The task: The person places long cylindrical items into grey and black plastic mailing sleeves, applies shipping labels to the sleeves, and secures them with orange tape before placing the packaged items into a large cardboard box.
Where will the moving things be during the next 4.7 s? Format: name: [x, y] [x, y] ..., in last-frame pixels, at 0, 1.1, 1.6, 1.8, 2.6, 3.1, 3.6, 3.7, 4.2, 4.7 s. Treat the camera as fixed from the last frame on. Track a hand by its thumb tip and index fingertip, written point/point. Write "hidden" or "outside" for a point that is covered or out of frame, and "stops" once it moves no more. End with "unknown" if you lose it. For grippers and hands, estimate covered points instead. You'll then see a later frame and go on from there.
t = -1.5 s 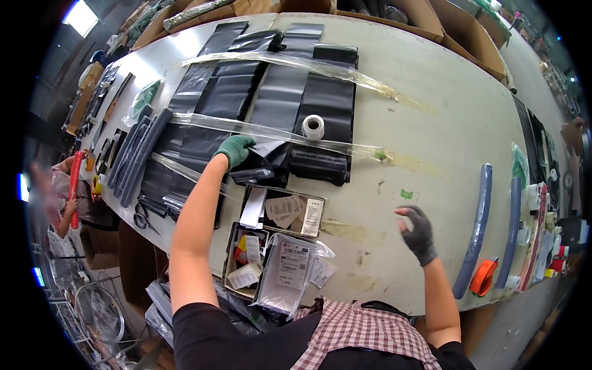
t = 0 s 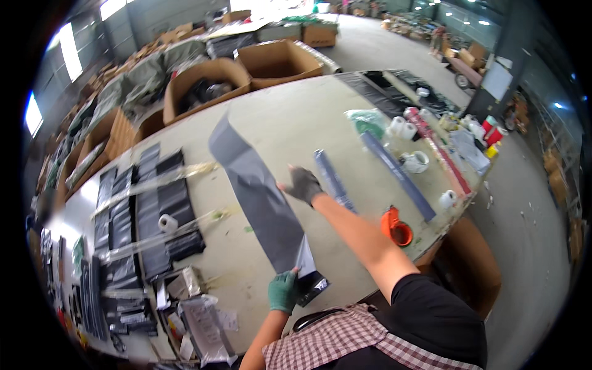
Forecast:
grey plastic mailing sleeve: [263, 203] [266, 181] [241, 186] [240, 182] [285, 217] [269, 189] [276, 210] [278, 208] [274, 212] [266, 210]
blue-grey wrapped roll: [335, 185] [342, 277] [304, 278] [303, 276] hidden hidden hidden hidden hidden hidden
left hand: [293, 280]/[296, 272] [284, 238]/[277, 224] [269, 244]/[256, 235] [275, 241]/[271, 239] [308, 293]/[306, 294] [295, 249]/[294, 253] [292, 307]/[290, 306] [249, 313]/[248, 313] [184, 283]/[182, 278] [183, 286]/[181, 281]
right hand: [281, 189]/[290, 167] [353, 290]/[348, 279] [296, 260]/[307, 248] [288, 221]/[292, 217] [338, 276]/[341, 280] [307, 235]/[304, 228] [337, 272]/[344, 276] [340, 272]/[347, 276] [336, 278]/[341, 279] [318, 277]/[310, 266]

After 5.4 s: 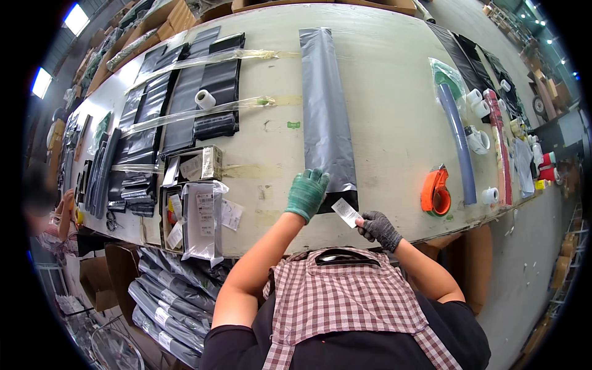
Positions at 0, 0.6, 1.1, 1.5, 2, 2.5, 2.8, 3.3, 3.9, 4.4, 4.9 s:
grey plastic mailing sleeve: [327, 116] [331, 120] [331, 117] [329, 120] [329, 119] [341, 161] [340, 165] [340, 160] [329, 162] stops
white printed shipping label: [205, 214] [205, 214] [205, 214] [205, 214] [205, 214] [205, 214] [205, 214] [205, 214] [205, 214] [202, 214] [340, 176]
left hand: [327, 188]/[324, 182] [324, 199]/[320, 198] [349, 204]/[347, 202] [297, 261]/[294, 257] [343, 170]/[344, 152] [291, 201]/[318, 197] [325, 186]/[321, 195] [339, 205]/[340, 184] [211, 231]/[211, 218] [205, 221]/[198, 225] [301, 219]/[300, 217]
right hand: [354, 217]/[354, 224] [349, 193]/[351, 185] [352, 194]/[346, 201] [358, 195]/[353, 201] [346, 195]/[336, 186] [356, 186]/[353, 180] [352, 173]/[356, 174] [345, 178]/[346, 158] [329, 188]/[322, 172] [333, 207]/[328, 202] [331, 196]/[324, 187]

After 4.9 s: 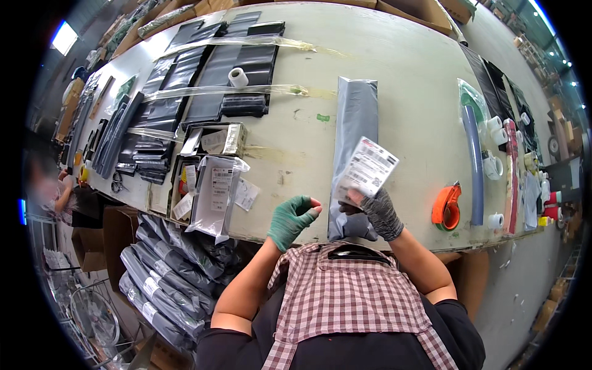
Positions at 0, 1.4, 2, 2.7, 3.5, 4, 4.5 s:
grey plastic mailing sleeve: [354, 153] [354, 153] [354, 153] [355, 154] [354, 213] [344, 201] [311, 195]
orange tape dispenser: [447, 207] [447, 207] [447, 207] [447, 207] [375, 265] [361, 266] [325, 265]
white printed shipping label: [366, 171] [354, 181] [397, 122] [354, 140] [354, 206] [346, 195] [343, 196]
left hand: [320, 208]/[318, 206] [335, 209]/[334, 211] [241, 294]/[237, 290] [362, 156]/[357, 125] [349, 248]/[353, 246] [325, 258]/[327, 255] [272, 252]/[266, 246]
right hand: [354, 190]/[347, 181] [344, 205]/[347, 187] [399, 144]/[389, 136] [405, 201]/[404, 195] [387, 285]/[382, 270] [367, 271]/[374, 273] [325, 268]/[340, 262]

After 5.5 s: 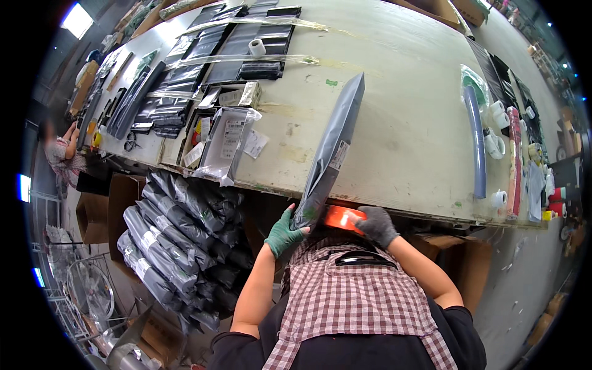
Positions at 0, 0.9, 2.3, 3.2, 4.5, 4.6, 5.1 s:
grey plastic mailing sleeve: [331, 155] [323, 144] [174, 223] hidden hidden hidden hidden
blue-grey wrapped roll: [478, 142] [478, 142] [478, 142] [404, 139] [441, 142] [444, 145] [426, 117]
orange tape dispenser: [345, 219] [450, 170] stops
white printed shipping label: [339, 155] [328, 138] hidden hidden hidden hidden hidden
left hand: [309, 230]/[292, 205] [307, 191]/[294, 158] [204, 230]/[193, 230] [222, 84]/[223, 75] [223, 87]/[228, 74] [223, 83]/[229, 74] [206, 83]/[210, 80]
right hand: [349, 215]/[359, 215] [440, 175]/[452, 166] [468, 168]/[483, 160] [391, 176]/[414, 163] [437, 158]/[453, 143] [438, 158]/[454, 145] [346, 100]/[339, 95]

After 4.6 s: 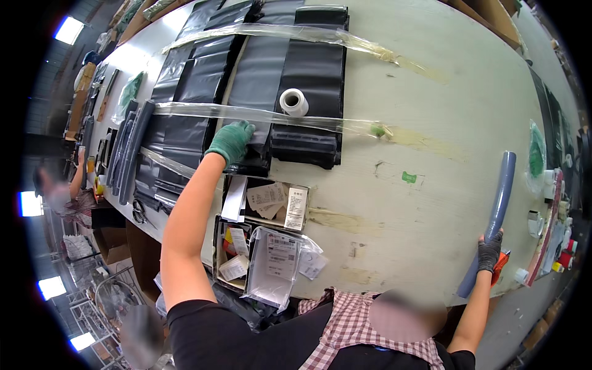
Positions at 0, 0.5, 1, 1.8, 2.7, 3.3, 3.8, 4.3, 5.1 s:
grey plastic mailing sleeve: [256, 78] [262, 72] [252, 66] [308, 326] [451, 163] [473, 166] [445, 145] [432, 209] [438, 186]
blue-grey wrapped roll: [494, 225] [493, 226] [493, 226] [493, 226] [484, 275] [457, 290] [422, 248] hidden hidden
left hand: [242, 145]/[247, 130] [216, 142]/[221, 135] [221, 141]/[225, 135] outside [410, 225]/[420, 218] [455, 221]/[465, 214] [406, 219]/[405, 202] [398, 276]/[397, 267] [396, 270]/[392, 277]
right hand: [484, 235]/[503, 225] [427, 225]/[422, 220] [267, 162]/[257, 153] [267, 179]/[248, 137] [462, 310]/[462, 289] [436, 340]/[453, 319] [426, 262]/[442, 246] [417, 280]/[416, 272] [434, 259]/[435, 246]

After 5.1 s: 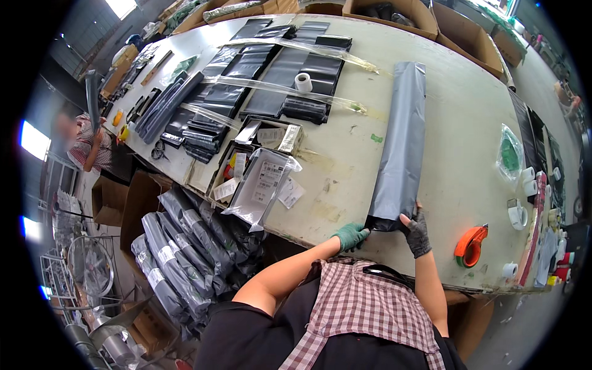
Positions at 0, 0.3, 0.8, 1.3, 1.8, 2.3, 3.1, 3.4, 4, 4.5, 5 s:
grey plastic mailing sleeve: [403, 146] [407, 150] [406, 144] [406, 144] [404, 148] [403, 149] [401, 148] [401, 149] [400, 151] [405, 146] [407, 184]
left hand: [369, 231]/[365, 240] [330, 178]/[326, 180] [274, 138]/[275, 133] [379, 239]/[383, 231] [383, 217]/[383, 213] [396, 239]/[396, 233] [400, 238]/[399, 233] [392, 242]/[390, 237] [330, 263]/[331, 259] [402, 194]/[407, 176] [365, 209]/[390, 212]
right hand: [404, 216]/[407, 209] [399, 244]/[397, 249] [403, 253]/[399, 256] [395, 236]/[388, 241] [397, 234]/[395, 231] [398, 230]/[390, 234] [399, 232]/[389, 240] [394, 235]/[385, 240] [407, 233]/[402, 243] [401, 222]/[393, 213] [412, 212]/[413, 215]

